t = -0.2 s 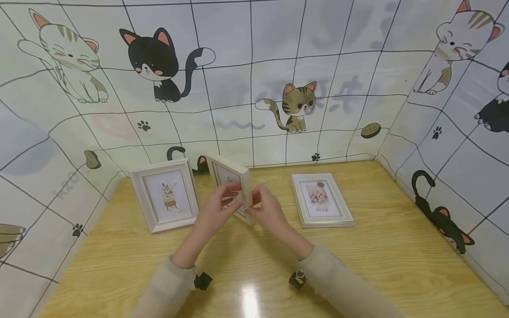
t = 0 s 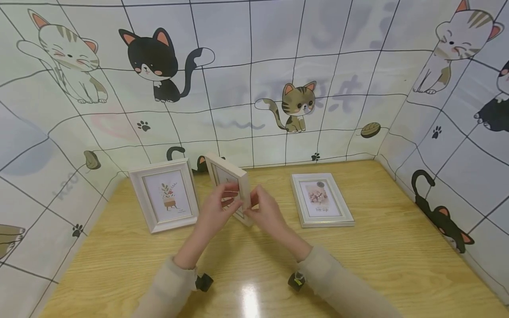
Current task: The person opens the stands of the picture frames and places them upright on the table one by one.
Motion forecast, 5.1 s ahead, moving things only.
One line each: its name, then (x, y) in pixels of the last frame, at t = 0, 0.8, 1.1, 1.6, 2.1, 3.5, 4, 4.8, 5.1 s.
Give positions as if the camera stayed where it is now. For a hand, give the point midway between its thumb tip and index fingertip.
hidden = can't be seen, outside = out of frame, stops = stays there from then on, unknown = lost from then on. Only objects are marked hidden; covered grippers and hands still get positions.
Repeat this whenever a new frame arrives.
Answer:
right hand: (250, 206) (244, 212) (244, 214) (247, 207) (245, 192) (242, 189) (244, 190) (249, 190) (250, 190)

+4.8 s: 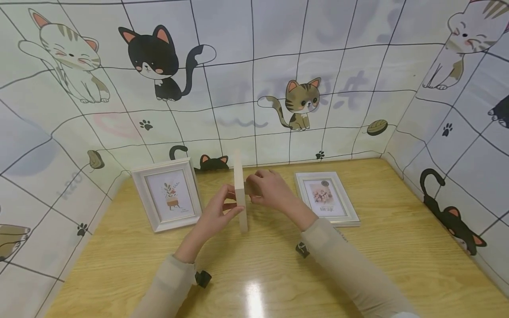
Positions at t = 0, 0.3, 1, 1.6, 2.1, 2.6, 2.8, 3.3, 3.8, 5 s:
light wooden picture frame with plant print: (239, 190) (240, 190) (244, 191) (245, 190) (245, 190) (242, 190) (237, 190) (239, 186) (249, 187) (253, 188)
left hand: (245, 201) (246, 201) (249, 200) (250, 200) (249, 201) (251, 198) (248, 199) (241, 201) (232, 200) (224, 205)
right hand: (252, 189) (253, 189) (257, 187) (253, 172) (248, 184) (251, 181) (252, 180) (262, 167) (272, 157) (274, 153)

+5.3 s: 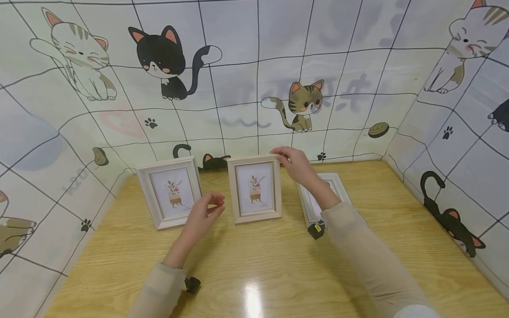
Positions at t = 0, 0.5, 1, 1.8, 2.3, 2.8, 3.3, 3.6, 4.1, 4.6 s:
left hand: (227, 203) (227, 203) (228, 203) (233, 204) (235, 205) stops
right hand: (277, 154) (275, 155) (276, 155) (293, 156) (304, 161) (314, 167) (330, 171) (339, 175) (345, 182) (347, 187)

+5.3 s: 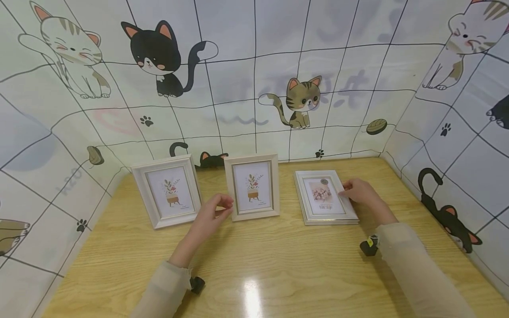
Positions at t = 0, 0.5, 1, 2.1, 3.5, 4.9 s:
white picture frame with pink print: (325, 196) (325, 196) (324, 194) (323, 193) (317, 173) (306, 180)
left hand: (235, 206) (235, 206) (236, 207) (239, 206) (284, 203) (323, 179)
right hand: (345, 190) (347, 194) (348, 191) (346, 184) (341, 176) (320, 197)

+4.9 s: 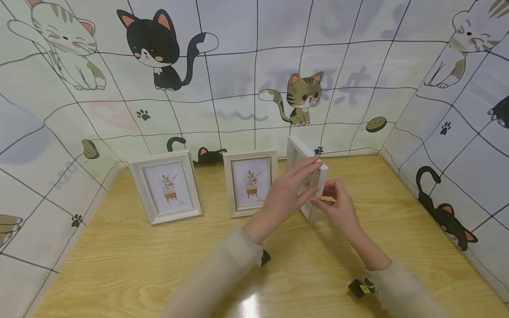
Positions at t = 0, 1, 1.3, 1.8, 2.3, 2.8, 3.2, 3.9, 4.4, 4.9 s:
left hand: (324, 176) (322, 178) (321, 178) (320, 180) (321, 183) (321, 183) (318, 180) (311, 173) (308, 171) (306, 173)
right hand: (320, 194) (314, 197) (313, 197) (314, 196) (318, 194) (317, 182) (313, 179) (309, 178) (308, 186) (307, 183)

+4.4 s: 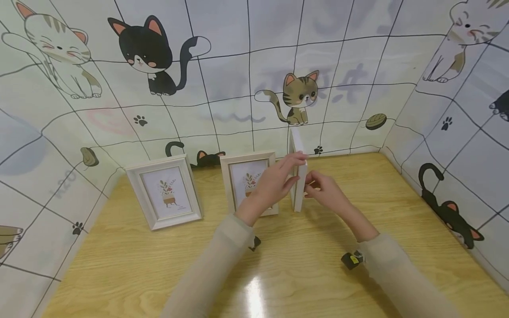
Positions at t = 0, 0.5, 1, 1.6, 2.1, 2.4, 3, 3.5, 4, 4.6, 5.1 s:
left hand: (305, 170) (304, 171) (303, 170) (303, 170) (304, 170) (305, 170) (305, 170) (305, 169) (308, 170) (304, 170) (291, 178)
right hand: (307, 185) (306, 182) (304, 168) (305, 169) (308, 168) (310, 169) (311, 171) (312, 171) (313, 171) (315, 171) (320, 174)

